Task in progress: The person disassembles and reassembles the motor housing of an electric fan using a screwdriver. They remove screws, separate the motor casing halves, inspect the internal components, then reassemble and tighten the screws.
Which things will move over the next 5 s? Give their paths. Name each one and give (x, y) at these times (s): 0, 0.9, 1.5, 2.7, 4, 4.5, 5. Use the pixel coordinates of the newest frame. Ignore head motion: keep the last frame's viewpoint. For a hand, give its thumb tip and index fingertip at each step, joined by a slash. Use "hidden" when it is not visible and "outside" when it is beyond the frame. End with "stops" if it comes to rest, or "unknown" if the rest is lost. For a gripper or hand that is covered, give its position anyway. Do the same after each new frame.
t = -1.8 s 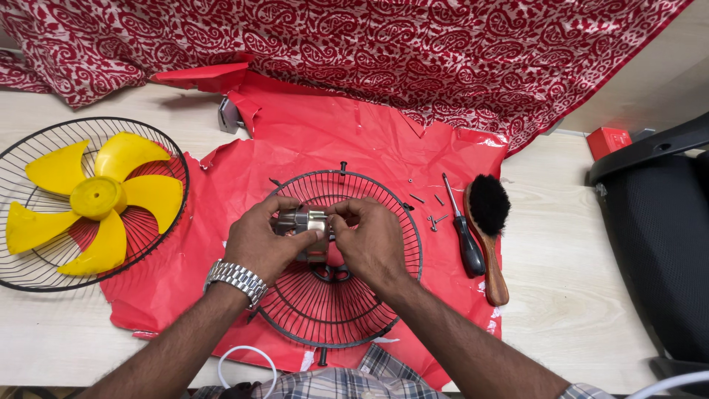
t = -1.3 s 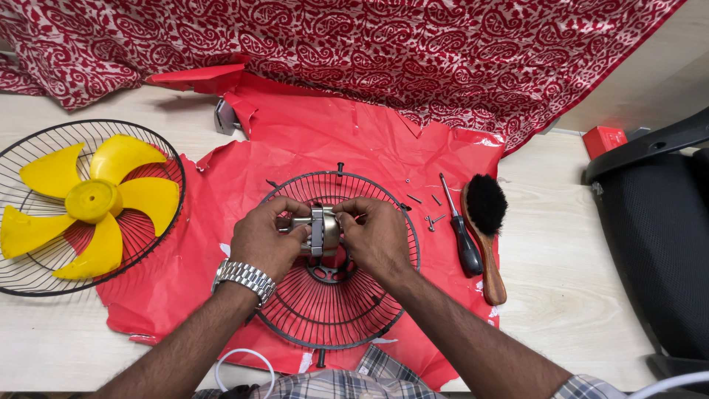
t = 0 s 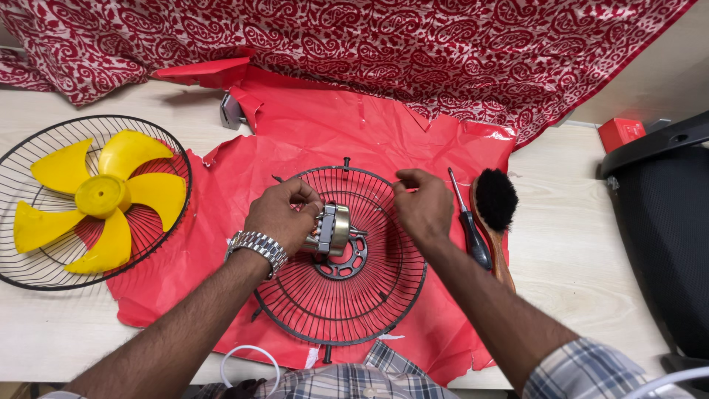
left hand: (317, 207)/(314, 206) (319, 209)/(316, 208) (318, 204)/(311, 188) (309, 195)/(310, 185) (312, 201)/(310, 197) (310, 201)/(309, 200) (310, 204)/(304, 201)
right hand: (397, 183)/(400, 172) (420, 179)/(419, 176) (344, 185)/(345, 179) (348, 213)/(348, 206) (348, 217)/(343, 209) stops

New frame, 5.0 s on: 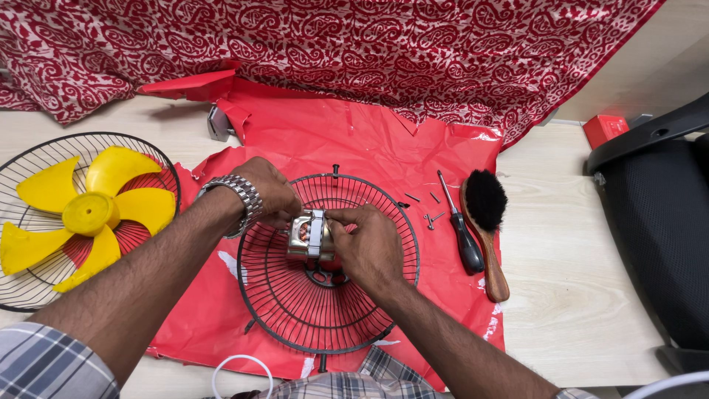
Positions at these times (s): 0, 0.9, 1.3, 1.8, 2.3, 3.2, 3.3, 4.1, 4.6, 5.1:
left hand: (297, 212)/(291, 209) (304, 213)/(309, 208) (304, 208)/(303, 207) (301, 211)/(301, 204) (300, 202)/(299, 202) (300, 204)/(300, 205) (302, 203)/(302, 205) (298, 202)/(301, 204) (287, 197)/(295, 207) (313, 213)/(303, 209)
right hand: (337, 225)/(330, 215) (336, 225)/(330, 215) (335, 228)/(332, 215) (333, 226)/(331, 212) (334, 226)/(331, 213) (332, 228)/(332, 214) (332, 228)/(331, 214) (334, 230)/(331, 217) (332, 228)/(329, 213) (355, 224)/(355, 208)

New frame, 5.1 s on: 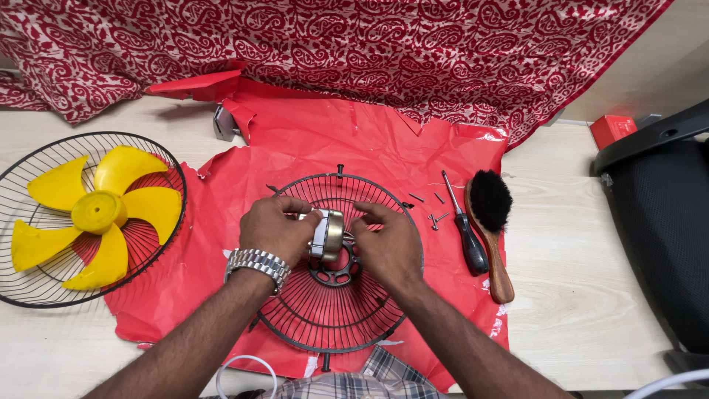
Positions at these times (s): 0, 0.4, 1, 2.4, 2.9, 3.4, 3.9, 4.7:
metal fan motor: (322, 235) (319, 230) (323, 228) (316, 223) stops
black-handled screwdriver: (465, 232) (463, 216) (459, 229) (391, 254) (390, 254) (393, 247) (391, 249) (388, 254)
left hand: (316, 213)/(306, 209) (334, 230)/(308, 210) (345, 239)/(315, 206) (329, 229)/(311, 204) stops
right hand: (359, 224)/(358, 208) (446, 233)/(465, 211) (455, 238)/(464, 216) (396, 266)/(396, 248) (388, 271)/(397, 249) (395, 259)/(403, 253) (389, 263)/(404, 248) (384, 265)/(399, 258)

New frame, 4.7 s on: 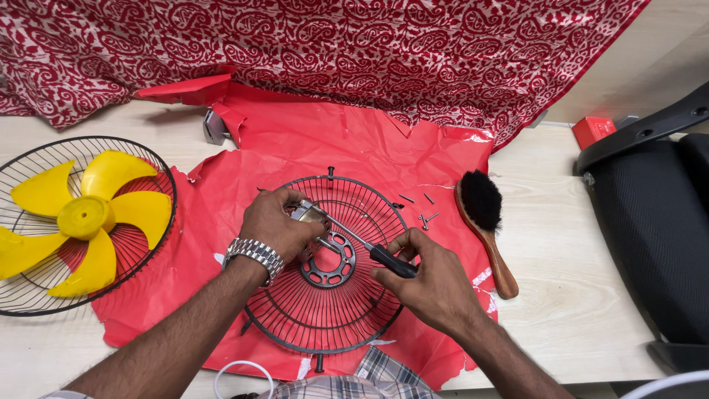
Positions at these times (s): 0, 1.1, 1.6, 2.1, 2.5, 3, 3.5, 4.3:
right hand: (376, 265)/(391, 258) (374, 263)/(387, 249) (377, 264)/(389, 257) (376, 250)/(380, 267) (382, 250)/(385, 271) (375, 270)/(394, 273) (374, 264)/(385, 257) (377, 254)/(394, 265)

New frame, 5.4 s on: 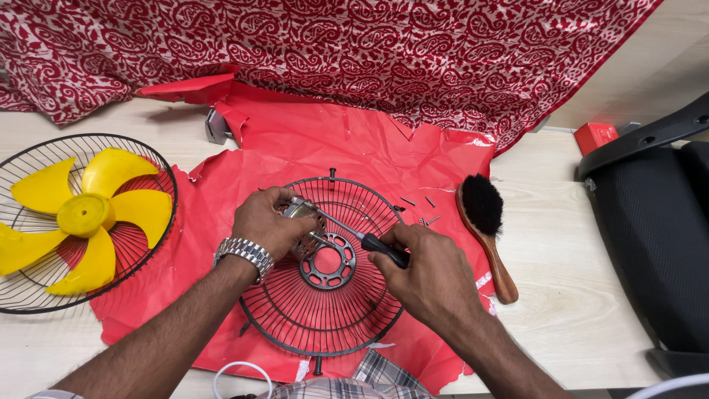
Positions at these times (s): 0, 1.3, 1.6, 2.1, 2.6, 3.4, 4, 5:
metal fan motor: (302, 225) (302, 228) (305, 233) (303, 239) stops
black-handled screwdriver: (372, 243) (371, 242) (384, 248) (392, 258) (392, 263) (391, 260) (389, 267) (390, 266)
left hand: (316, 224)/(293, 198) (313, 225)/(290, 198) (312, 219)/(296, 202) (296, 206)/(307, 206) (303, 210)/(306, 209) (302, 211)/(309, 207) (307, 206)/(305, 210) (306, 205)/(302, 204)
right hand: (377, 260)/(389, 249) (372, 256)/(393, 255) (394, 248)/(401, 268) (398, 269)/(393, 266) (401, 267)/(399, 281) (398, 264)/(400, 278) (386, 279)/(398, 285) (390, 278)/(397, 282)

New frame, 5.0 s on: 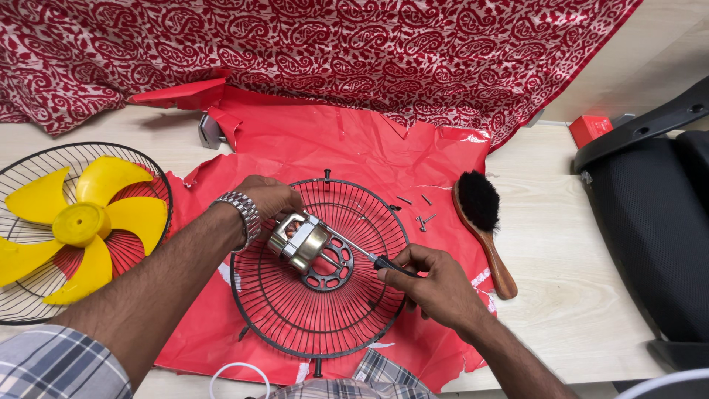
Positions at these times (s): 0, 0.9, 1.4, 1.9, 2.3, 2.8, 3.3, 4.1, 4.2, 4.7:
black-handled screwdriver: (383, 264) (383, 265) (424, 222) (420, 235) stops
left hand: (299, 206)/(294, 206) (302, 212)/(296, 214) (296, 222)/(294, 198) (290, 232)/(295, 203) (298, 233)/(296, 209) (292, 233)/(292, 211) (294, 228)/(291, 208) (291, 228)/(292, 204) (292, 228)/(288, 200) (311, 254)/(261, 199)
right hand: (383, 275)/(391, 279) (388, 273)/(391, 272) (431, 232)/(433, 234) (423, 246)/(432, 237) (320, 229)/(325, 225) (310, 233)/(321, 221) (312, 231)/(320, 215) (310, 230)/(320, 213) (310, 230)/(320, 211) (311, 232)/(302, 201)

